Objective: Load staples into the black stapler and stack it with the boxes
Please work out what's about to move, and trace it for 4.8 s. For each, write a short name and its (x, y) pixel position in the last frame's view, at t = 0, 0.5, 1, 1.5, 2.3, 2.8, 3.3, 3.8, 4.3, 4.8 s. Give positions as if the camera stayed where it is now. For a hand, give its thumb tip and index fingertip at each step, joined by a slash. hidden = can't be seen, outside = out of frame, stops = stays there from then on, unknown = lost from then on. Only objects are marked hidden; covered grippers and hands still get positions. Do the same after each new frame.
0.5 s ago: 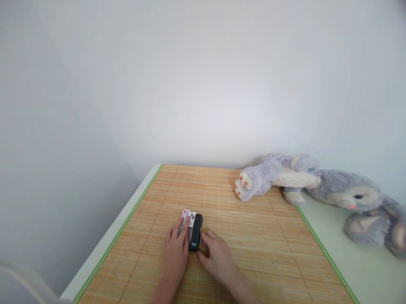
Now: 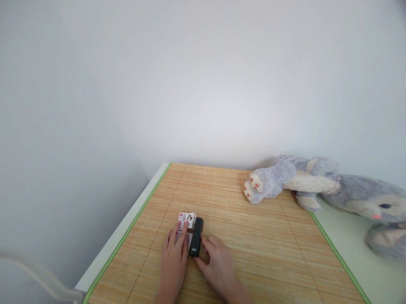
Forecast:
black stapler: (197, 236) (192, 235) (186, 231) (186, 231) (203, 231) (210, 230) (209, 229) (210, 237) (190, 233) (187, 232)
bunch of small red and white staple boxes: (185, 229) (181, 227) (177, 222) (177, 223) (176, 228) (175, 229) (175, 229) (176, 229) (180, 229) (176, 227)
left hand: (185, 240)/(187, 223) (182, 237)/(185, 220) (177, 230)/(181, 216) (176, 230)/(181, 215) (195, 244)/(192, 224) (200, 251)/(202, 232) (198, 251)/(201, 232) (182, 234)/(180, 218) (182, 231)/(185, 216) (179, 229)/(183, 214)
right hand: (200, 258)/(198, 236) (196, 256)/(195, 235) (188, 251)/(188, 232) (188, 251)/(189, 233) (207, 235)/(203, 226) (208, 229)/(206, 218) (203, 233)/(202, 221) (203, 233)/(206, 222) (194, 256)/(193, 233) (189, 253)/(189, 232)

